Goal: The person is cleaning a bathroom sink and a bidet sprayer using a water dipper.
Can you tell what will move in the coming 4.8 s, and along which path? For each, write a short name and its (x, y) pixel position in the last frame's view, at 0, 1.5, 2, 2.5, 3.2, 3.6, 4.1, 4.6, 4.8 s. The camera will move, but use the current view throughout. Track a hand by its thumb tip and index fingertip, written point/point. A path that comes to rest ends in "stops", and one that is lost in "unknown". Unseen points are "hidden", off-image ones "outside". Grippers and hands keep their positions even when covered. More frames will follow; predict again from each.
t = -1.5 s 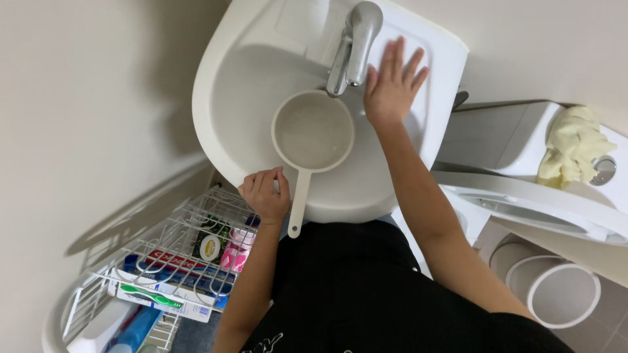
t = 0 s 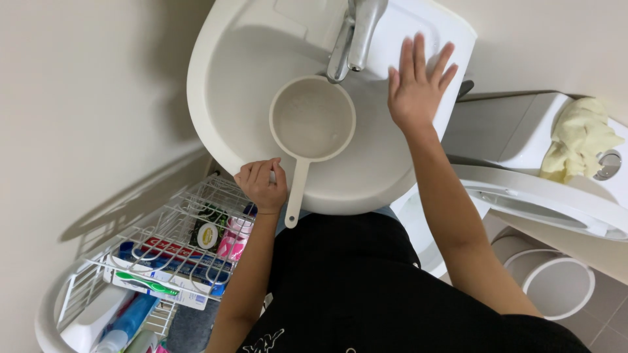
cream plastic water dipper: (312, 122) (317, 119) (302, 130) (328, 138) (323, 151) (233, 185) (235, 206) (232, 201) (232, 199)
left hand: (275, 159)/(281, 159) (308, 183)/(299, 165) (307, 200)/(292, 180) (328, 207)/(310, 186) (324, 223)/(306, 199) (264, 249)/(238, 231) (255, 272)/(239, 250) (256, 266)/(238, 246) (256, 264)/(236, 245)
right hand: (391, 70)/(407, 42) (383, 162)/(384, 156) (397, 165)/(397, 157) (338, 165)/(334, 157) (326, 182)/(343, 198) (377, 173)/(366, 175) (331, 194)/(326, 174) (327, 193)/(326, 180) (368, 163)/(368, 142)

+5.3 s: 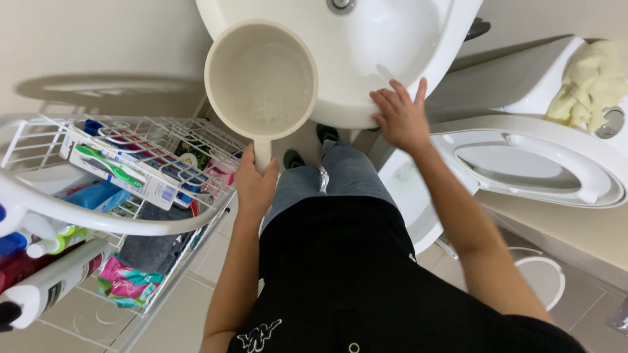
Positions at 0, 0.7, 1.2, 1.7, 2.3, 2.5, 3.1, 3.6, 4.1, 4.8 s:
cream plastic water dipper: (261, 82) (228, 94) (222, 101) (213, 98) (190, 101) (193, 98) (197, 91) (197, 95) (201, 92) (214, 88)
left hand: (277, 160)/(256, 142) (270, 164)/(246, 154) (269, 163)/(244, 155) (263, 159)/(239, 151) (247, 155)/(224, 152) (247, 151)/(225, 148) (247, 145)/(222, 145) (250, 148)/(224, 147) (250, 147)/(222, 143) (267, 148)/(238, 141)
right hand: (373, 115)/(372, 93) (294, 105)/(277, 91) (302, 112)/(281, 94) (318, 122)/(297, 106) (275, 86)/(254, 63) (319, 112)/(299, 94) (292, 106)/(270, 88) (230, 54)/(211, 24) (275, 83)/(255, 71) (259, 69)/(246, 54)

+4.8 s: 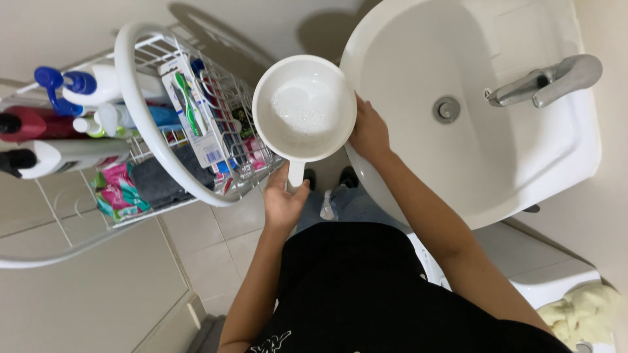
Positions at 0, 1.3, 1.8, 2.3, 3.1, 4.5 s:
cream plastic water dipper: (304, 112) (315, 103) (291, 93) (291, 85) (289, 80) (326, 74)
left hand: (310, 184)/(290, 162) (316, 180)/(300, 155) (296, 163)/(278, 141) (297, 157)/(276, 134) (297, 153)/(275, 131) (312, 153)/(301, 128)
right hand: (345, 117)/(343, 99) (345, 109)/(344, 120) (340, 111)/(339, 100) (342, 123)/(334, 103) (349, 98)/(358, 68) outside/(390, 8)

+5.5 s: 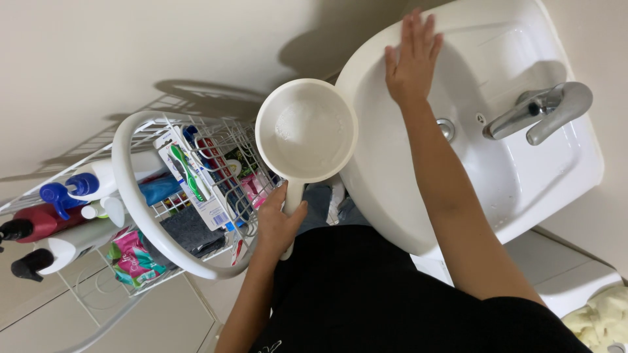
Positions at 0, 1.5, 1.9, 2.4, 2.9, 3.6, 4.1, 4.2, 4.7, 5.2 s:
cream plastic water dipper: (306, 133) (328, 137) (323, 116) (329, 117) (329, 121) (325, 124) (319, 133) (316, 132) (310, 135) (290, 144)
left hand: (304, 207)/(288, 182) (316, 207)/(304, 182) (315, 188)/(297, 160) (314, 186)/(300, 159) (314, 189)/(299, 163) (315, 191)/(299, 165) (309, 200)/(296, 178) (307, 200)/(293, 178) (304, 202)/(290, 181) (295, 208)/(277, 188)
right hand: (389, 45)/(407, 16) (371, 72)/(394, 58) (381, 105)/(405, 86) (384, 124)/(410, 110) (378, 103)/(401, 79) (370, 131)/(379, 108) (342, 134)/(360, 103) (353, 127)/(360, 101) (374, 71)/(400, 54) (372, 69)/(400, 43)

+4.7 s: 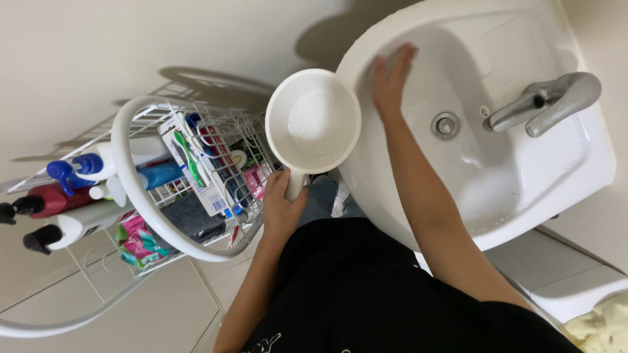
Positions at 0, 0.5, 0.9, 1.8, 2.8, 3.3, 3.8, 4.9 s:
cream plastic water dipper: (312, 125) (292, 133) (290, 130) (279, 129) (305, 122) (315, 123) (345, 126) (337, 117)
left hand: (304, 192)/(290, 171) (295, 198)/(278, 177) (291, 196)/(275, 175) (287, 194)/(265, 173) (296, 191)/(285, 167) (300, 191)/(289, 167) (318, 187)/(310, 160) (312, 180)/(303, 156)
right hand: (380, 61)/(407, 44) (377, 59)/(406, 31) (368, 62)/(404, 40) (337, 132)/(327, 122) (464, 15)/outside (429, 74)/(467, 50) (328, 141)/(344, 148) (423, 55)/(471, 38)

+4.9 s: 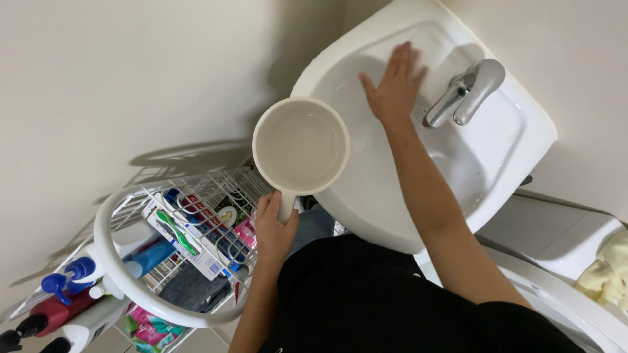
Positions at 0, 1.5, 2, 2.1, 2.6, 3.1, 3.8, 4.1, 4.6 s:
right hand: (362, 72)/(399, 46) (396, 32)/(432, 16) (384, 27)/(386, 14) (357, 37)/(366, 19) (390, 22)/(406, 3) (348, 91)/(355, 66) (365, 143)/(363, 122) (363, 155)/(364, 130) (401, 152)/(394, 142)

